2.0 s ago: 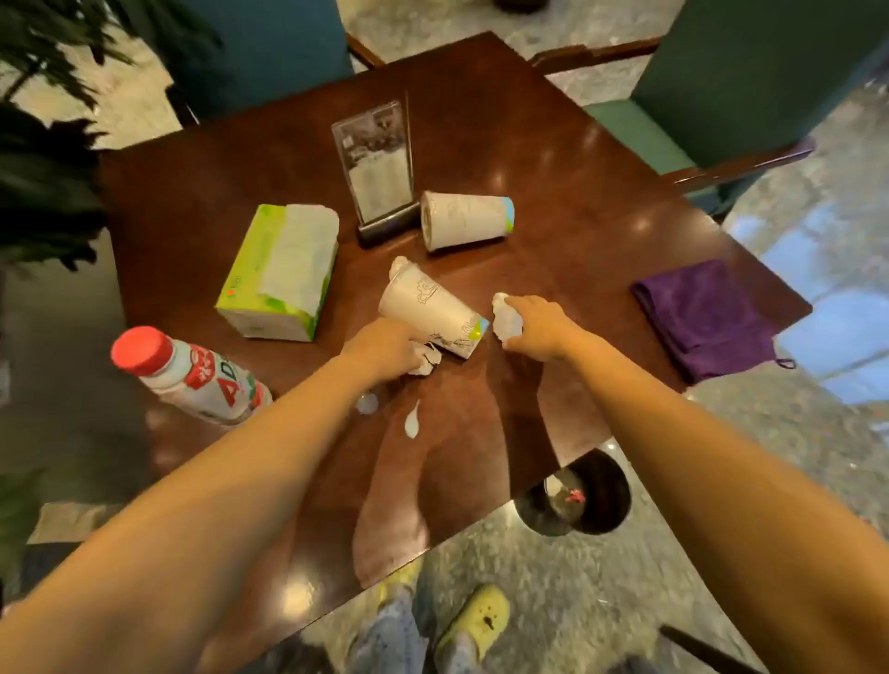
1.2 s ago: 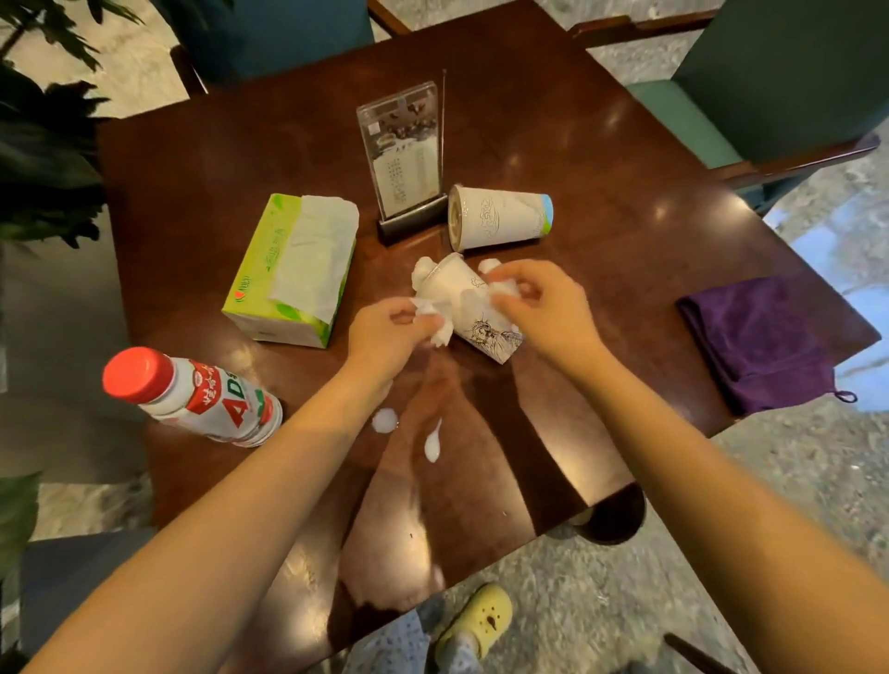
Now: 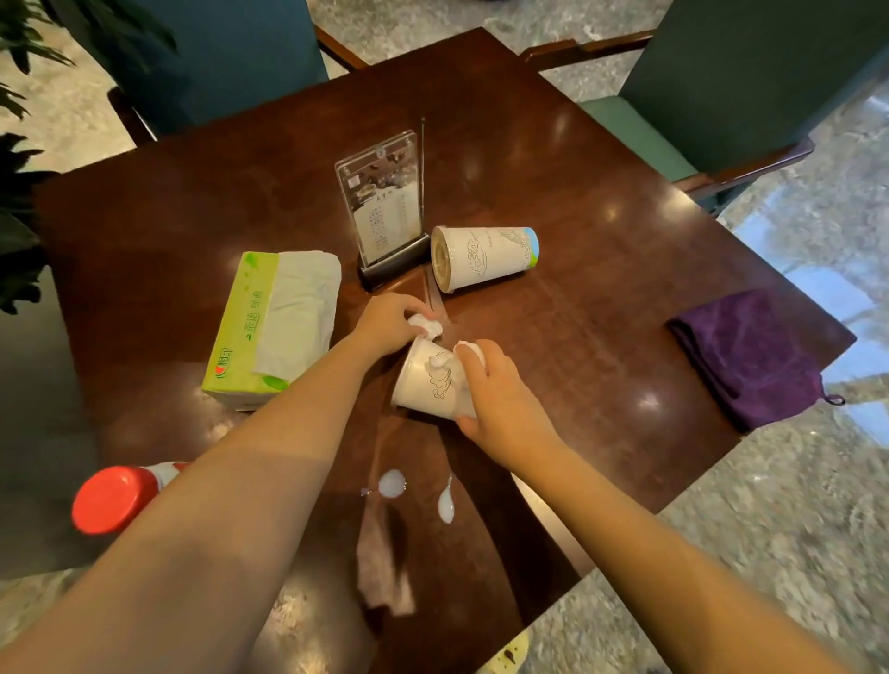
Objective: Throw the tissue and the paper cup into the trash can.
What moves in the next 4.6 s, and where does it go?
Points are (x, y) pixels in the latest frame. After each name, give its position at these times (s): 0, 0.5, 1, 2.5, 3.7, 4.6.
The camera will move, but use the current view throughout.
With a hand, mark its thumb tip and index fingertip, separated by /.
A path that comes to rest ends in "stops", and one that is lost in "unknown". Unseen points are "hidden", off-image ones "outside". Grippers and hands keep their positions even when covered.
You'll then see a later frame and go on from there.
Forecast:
crumpled white tissue: (444, 367) (491, 338) (692, 377) (632, 516) (652, 529) (652, 529)
crumpled white tissue: (469, 353) (506, 339) (695, 390) (638, 527) (728, 552) (728, 552)
small crumpled white tissue: (426, 327) (417, 315) (555, 344) (603, 512) (706, 540) (706, 540)
white paper cup: (439, 382) (475, 358) (644, 395) (609, 530) (609, 539) (609, 539)
left hand: (428, 331)/(435, 317) (418, 312)/(411, 292) (556, 347)/(553, 323) (610, 522)/(599, 503) (639, 405)/(615, 392) (551, 400)/(539, 350)
right hand: (459, 411)/(457, 345) (476, 395)/(502, 329) (630, 422)/(676, 370) (608, 534)/(634, 520) (737, 419)/(710, 403) (508, 273)/(501, 230)

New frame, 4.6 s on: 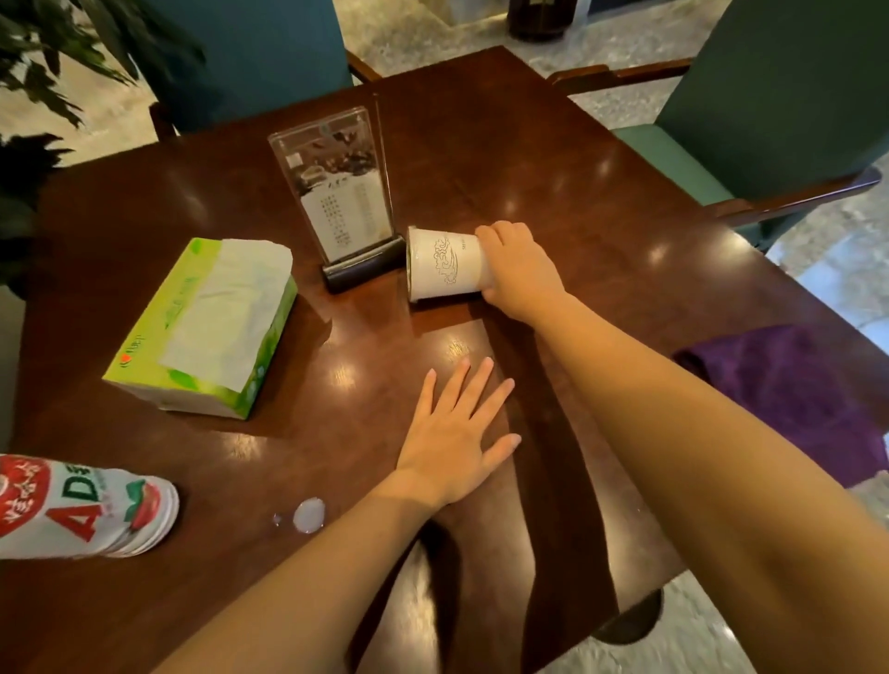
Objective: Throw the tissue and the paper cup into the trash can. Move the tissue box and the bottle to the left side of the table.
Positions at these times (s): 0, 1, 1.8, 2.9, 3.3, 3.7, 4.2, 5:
white paper cup: (456, 264) outside (650, 594) (602, 595) (602, 595) hidden hidden hidden
white bottle with red cap: (67, 509) (67, 509) (67, 509) (67, 509) (67, 509) (67, 509) (59, 498) outside
left hand: (517, 434)/(511, 373) (721, 512)/(718, 444) (719, 514)/(708, 445) (661, 514)/(662, 441) (204, 394)/(218, 271) outside (20, 494)/outside outside
right hand: (487, 284)/(482, 234) outside (653, 602)/(691, 588) (764, 634)/(759, 574) (365, 420)/(373, 296) (102, 413)/(108, 313) (213, 424)/(117, 352) (225, 356)/(108, 332)

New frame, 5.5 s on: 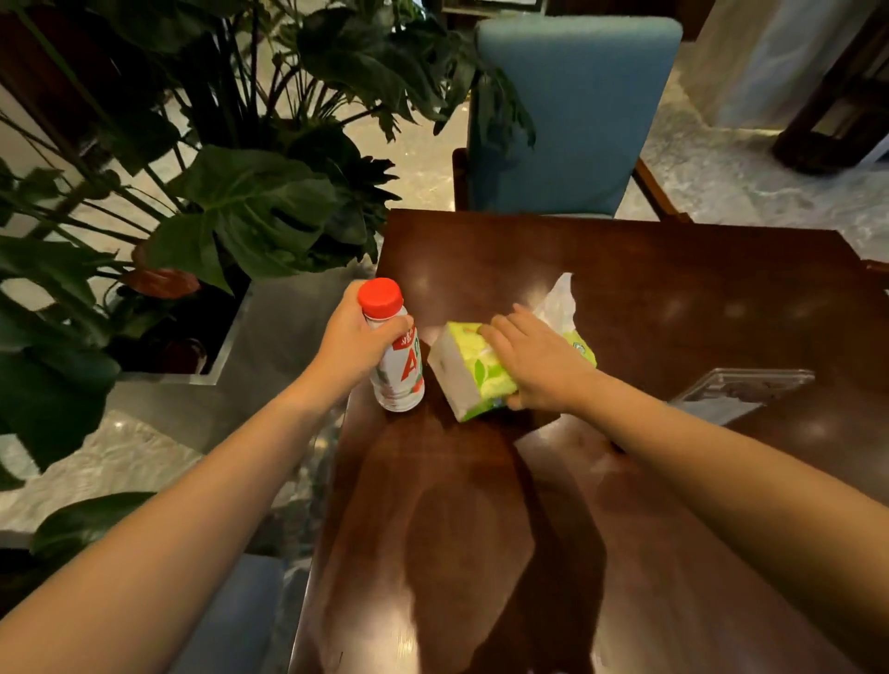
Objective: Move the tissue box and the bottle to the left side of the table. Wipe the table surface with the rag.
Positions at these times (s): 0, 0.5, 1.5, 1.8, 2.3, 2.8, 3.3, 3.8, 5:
white bottle with red cap: (393, 347) (410, 283) stops
green tissue box: (507, 366) (525, 302) (511, 295) stops
clear acrylic menu stand: (729, 399) (729, 399) (704, 416) (697, 396) (661, 295) stops
left hand: (410, 319)/(390, 290) (428, 258)/(409, 236) (564, 345)/(553, 294) (556, 328)/(558, 285) (556, 333)/(556, 293) (560, 332)/(558, 290) (666, 423)/(650, 377) outside/(853, 653) outside
right hand: (505, 407)/(487, 331) (491, 330)/(490, 267) (749, 415)/(735, 381) (749, 367)/(734, 358) (706, 266)/(694, 259) (699, 271)/(695, 243) (785, 434)/(790, 387) outside outside

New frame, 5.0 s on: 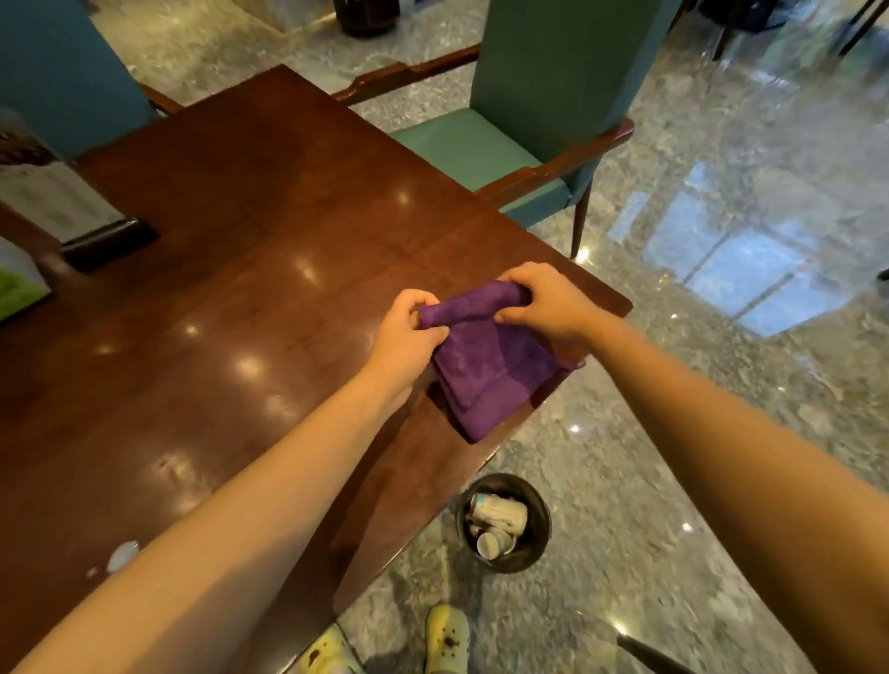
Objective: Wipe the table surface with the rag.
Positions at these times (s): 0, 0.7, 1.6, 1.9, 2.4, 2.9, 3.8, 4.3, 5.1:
purple rag: (493, 354) (217, 270) (221, 309) (144, 339) outside (12, 478) (273, 332) (308, 423) (245, 464)
left hand: (442, 335)/(442, 311) (84, 267)/(73, 243) outside outside outside outside outside outside outside
right hand: (494, 319)/(493, 288) (174, 215)/(178, 213) (97, 354)/(102, 311) (15, 394)/(4, 349) outside outside (175, 385)/(162, 358) (156, 502)/(171, 451) (47, 553)/(99, 486)

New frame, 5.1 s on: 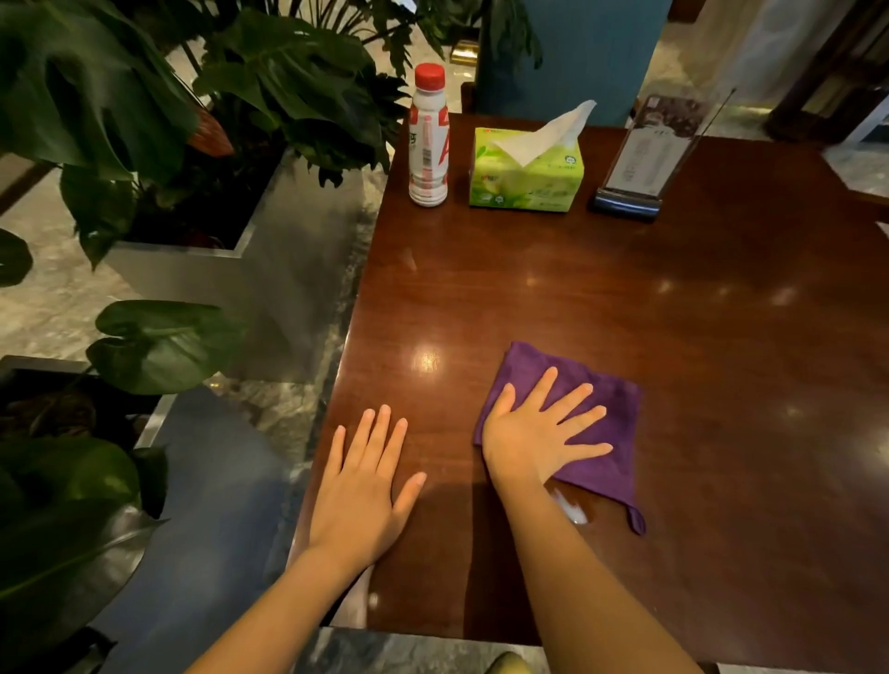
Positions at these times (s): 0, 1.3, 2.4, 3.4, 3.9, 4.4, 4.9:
purple rag: (563, 424) (479, 395) (492, 450) (544, 395) (569, 501) (645, 556) (493, 403)
left hand: (419, 466)/(393, 423) (411, 515)/(364, 469) (408, 517)/(364, 469) (492, 386)/(506, 363) (510, 536)/(531, 503) (395, 484)/(364, 436) (395, 480)/(360, 430)
right hand: (509, 389)/(556, 372) (462, 431)/(435, 393) (442, 470)/(450, 419) (587, 378)/(584, 357) (578, 526)/(585, 485) (562, 545)/(570, 479) (428, 393)/(440, 348)

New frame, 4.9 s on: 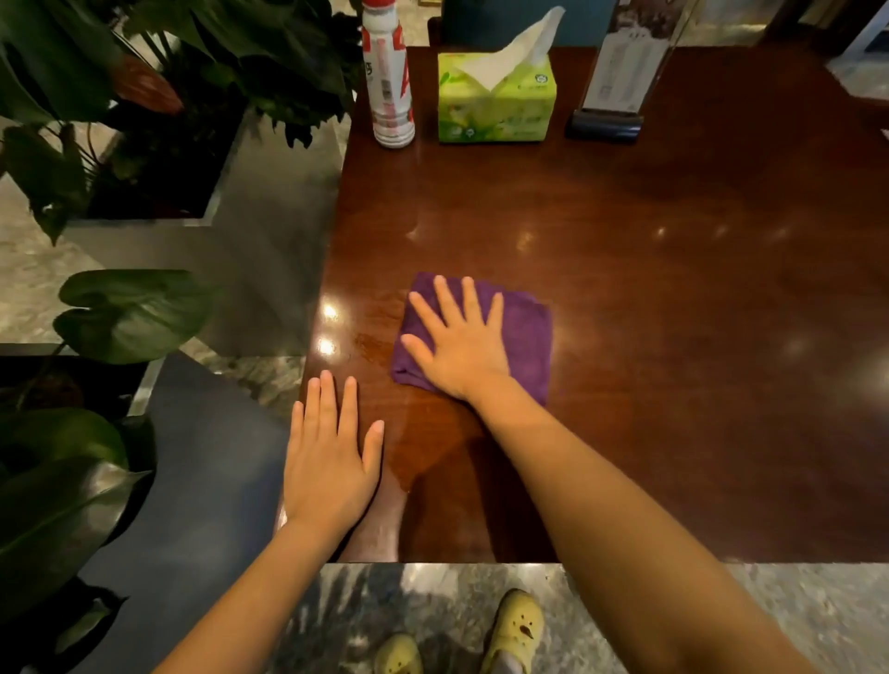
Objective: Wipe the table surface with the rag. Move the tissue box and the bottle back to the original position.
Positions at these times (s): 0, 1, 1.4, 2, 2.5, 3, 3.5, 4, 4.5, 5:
purple rag: (475, 341) (648, 433) (519, 496) (407, 370) (486, 511) (676, 525) outside outside outside outside
left hand: (378, 420)/(341, 378) (348, 493)/(304, 440) (344, 489)/(304, 444) (342, 484)/(308, 446) (424, 498)/(406, 456) (681, 446)/(705, 419) outside outside outside outside
right hand: (407, 335)/(416, 290) (576, 433)/(570, 382) (440, 473)/(466, 424) (338, 376)/(347, 329) (465, 492)/(459, 446) (718, 452)/(706, 436) outside outside outside outside

